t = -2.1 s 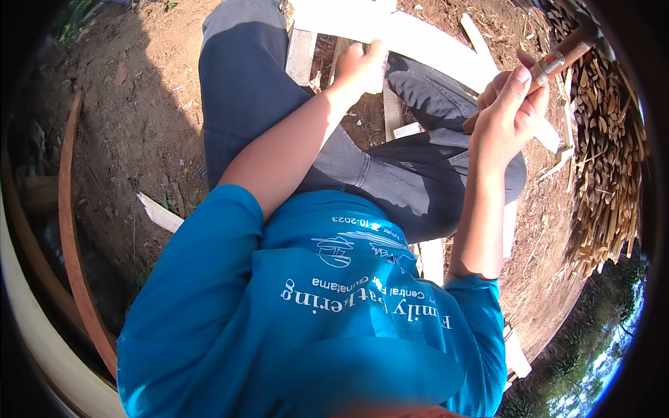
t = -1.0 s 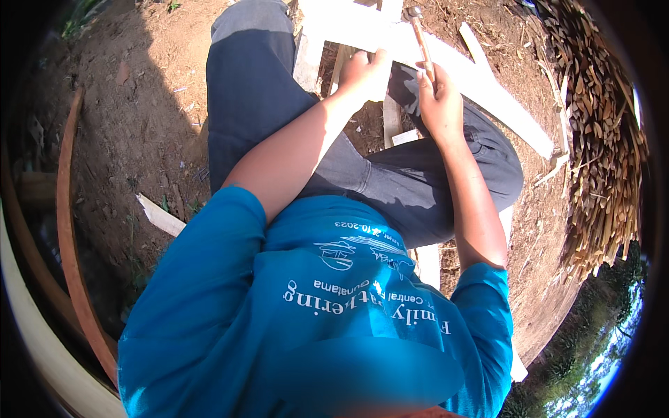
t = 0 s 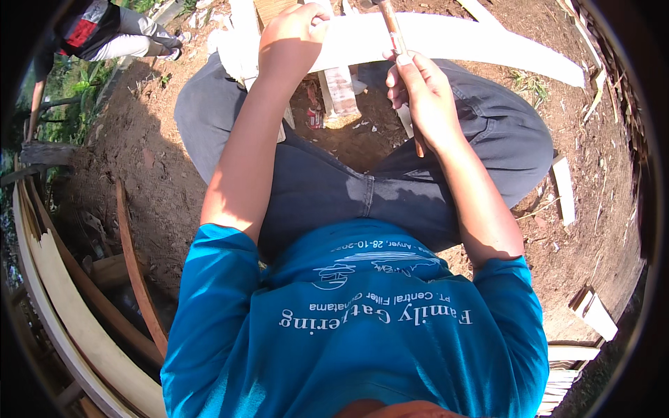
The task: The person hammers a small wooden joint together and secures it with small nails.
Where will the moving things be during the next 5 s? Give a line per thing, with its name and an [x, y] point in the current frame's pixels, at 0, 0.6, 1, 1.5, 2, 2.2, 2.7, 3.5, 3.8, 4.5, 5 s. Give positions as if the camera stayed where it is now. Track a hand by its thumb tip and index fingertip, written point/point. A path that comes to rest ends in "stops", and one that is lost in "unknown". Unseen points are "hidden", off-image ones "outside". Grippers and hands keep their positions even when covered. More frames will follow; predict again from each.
hammer with wooden handle: [400, 52] [378, 43] [432, 22] [380, 43] [415, 54] [429, 39] [469, 21] [399, 30] [451, 21] [371, 44] outside
left hand: [326, 29]/[320, 13] [304, 22]/[303, 10] [314, 20]/[318, 25] [325, 19]/[324, 22] [345, 64]/[353, 89] [347, 63]/[355, 77] [343, 67]/[351, 80] [343, 57]/[360, 82] [340, 59]/[356, 80] stops
right hand: [399, 61]/[384, 57] [378, 62]/[373, 41] [423, 38]/[407, 8] [377, 54]/[379, 41] [408, 69]/[401, 50] [426, 57]/[415, 33] [447, 35]/outside [385, 47]/[384, 26] [429, 33]/[432, 1] [375, 42]/[376, 38] [444, 9]/[422, 12]

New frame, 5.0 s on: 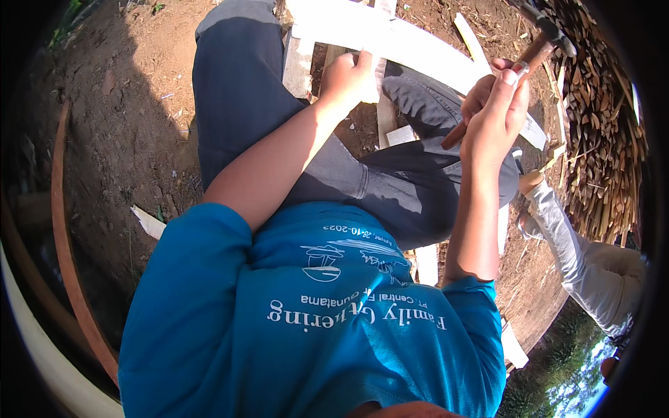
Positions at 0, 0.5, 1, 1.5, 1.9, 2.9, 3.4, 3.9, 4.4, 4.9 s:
hammer with wooden handle: [517, 72] [432, 63] [534, 84] [439, 58] [446, 72] [429, 68] [441, 62] [479, 78] [437, 66] [493, 68]
left hand: [367, 53]/[365, 76] [378, 56]/[376, 82] [368, 52]/[367, 79] [376, 53]/[378, 82] [377, 54]/[377, 59] [364, 49]/[387, 61] [364, 46]/[382, 60] [360, 45]/[381, 60] [372, 49]/[390, 66] [363, 48]/[381, 58]
right hand: [509, 73]/[486, 63] [431, 69]/[435, 69] [519, 78]/[510, 64] [431, 68]/[433, 72] [442, 86]/[435, 71] [437, 98]/[434, 96] [432, 94]/[422, 96] [449, 103]/[436, 104] [430, 97]/[428, 104] [468, 98]/[453, 93]

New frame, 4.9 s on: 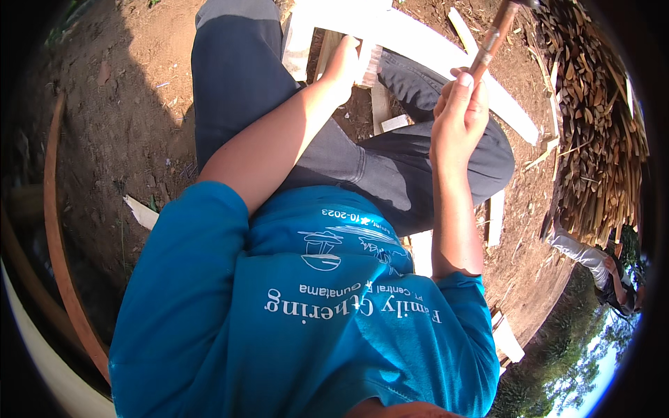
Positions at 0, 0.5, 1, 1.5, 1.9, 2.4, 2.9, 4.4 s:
hammer with wooden handle: [487, 50] [465, 57] [436, 49] [559, 98] [458, 55] [432, 48] [566, 95] [513, 79]
right hand: [464, 77]/[448, 74] [441, 76]/[430, 78] [427, 73]/[422, 80] [510, 100]/[493, 91] [431, 77]/[423, 80] [422, 76]/[420, 86] [528, 93]/[506, 83] [472, 82]/[461, 81]

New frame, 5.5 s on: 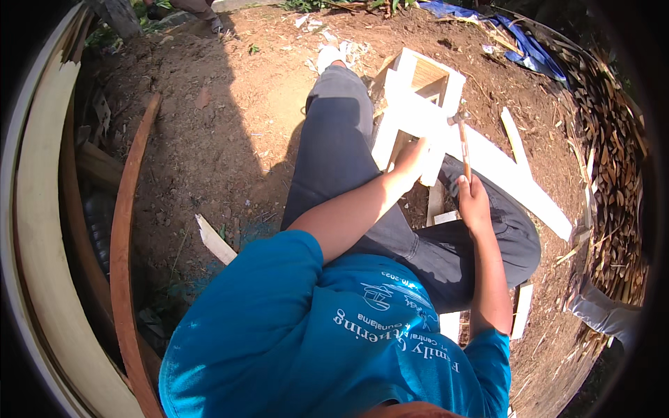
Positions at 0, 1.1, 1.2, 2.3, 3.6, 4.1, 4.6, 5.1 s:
hammer with wooden handle: [465, 157] [483, 145] [475, 145] [561, 152] [558, 159] [556, 158] [554, 170] [527, 175]
small metal nail: hidden hidden hidden hidden hidden [218, 164] [321, 145] [436, 137]
left hand: [428, 133]/[436, 149] [429, 150]/[428, 152] [429, 150]/[428, 152] [269, 140]/[262, 148] [255, 216]/[244, 215] [222, 171]/[221, 174] [440, 163]/[437, 156] [434, 143]/[430, 135]
right hand: [472, 173]/[469, 176] [474, 177]/[473, 161] [470, 176]/[469, 160] [553, 168]/[548, 158] [551, 170]/[547, 161] [548, 170]/[542, 160] [550, 174]/[544, 163] [526, 187]/[520, 182]

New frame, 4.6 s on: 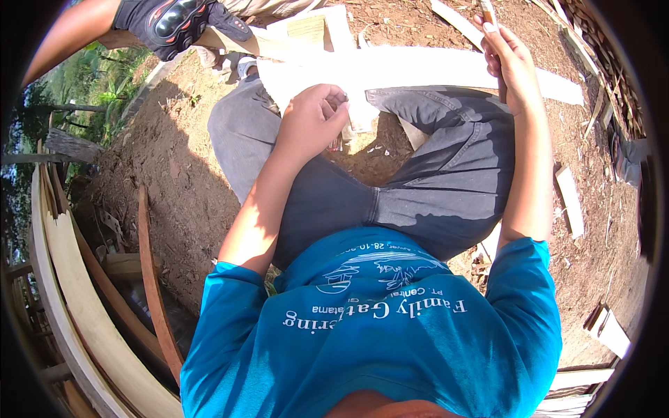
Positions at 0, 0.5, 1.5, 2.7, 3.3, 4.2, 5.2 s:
hammer with wooden handle: [490, 21] [465, 46] [426, 54] [443, 42] [386, 71] [390, 81] [387, 83]
small metal nail: [251, 161] [340, 81] [341, 65] hidden [340, 62] [356, 58] hidden
left hand: [346, 106]/[341, 101] [340, 89]/[334, 83] [337, 77]/[333, 64] [336, 68]/[341, 57] [336, 62]/[335, 57] [350, 63]/[350, 57] [371, 110]/[371, 115]
right hand: [487, 28]/[475, 21] [471, 62]/[464, 60] [451, 77]/[458, 88] [445, 46]/[441, 53] [383, 102]/[383, 97] [384, 94]/[383, 99] [389, 95]/[382, 88]

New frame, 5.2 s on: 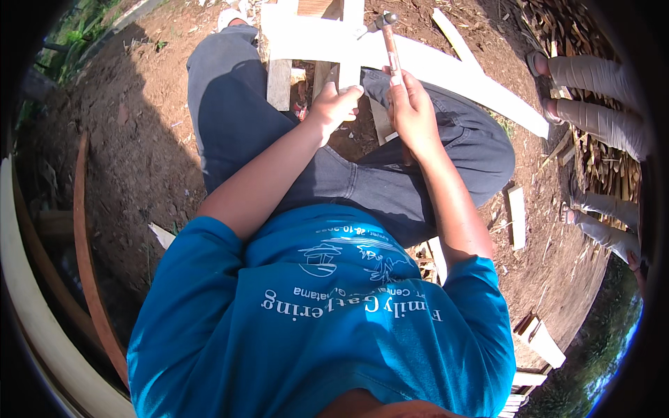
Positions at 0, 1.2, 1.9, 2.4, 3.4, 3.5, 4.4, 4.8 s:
hammer with wooden handle: [394, 67] [404, 68] [402, 71] [499, 46] [399, 70] [450, 50] [415, 58] [401, 58]
left hand: [362, 87]/[357, 94] [357, 97]/[347, 94] [357, 95]/[348, 92] [354, 98]/[343, 96] [357, 100]/[344, 92] [355, 102]/[341, 96] [360, 100]/[348, 96] [360, 99]/[348, 95]
right hand: [394, 78]/[386, 70] [402, 78]/[393, 81] [401, 80]/[398, 81] [488, 49]/[472, 36] [398, 81]/[396, 81] [434, 61]/[424, 64] [402, 71]/[404, 74] [452, 58]/[447, 58]

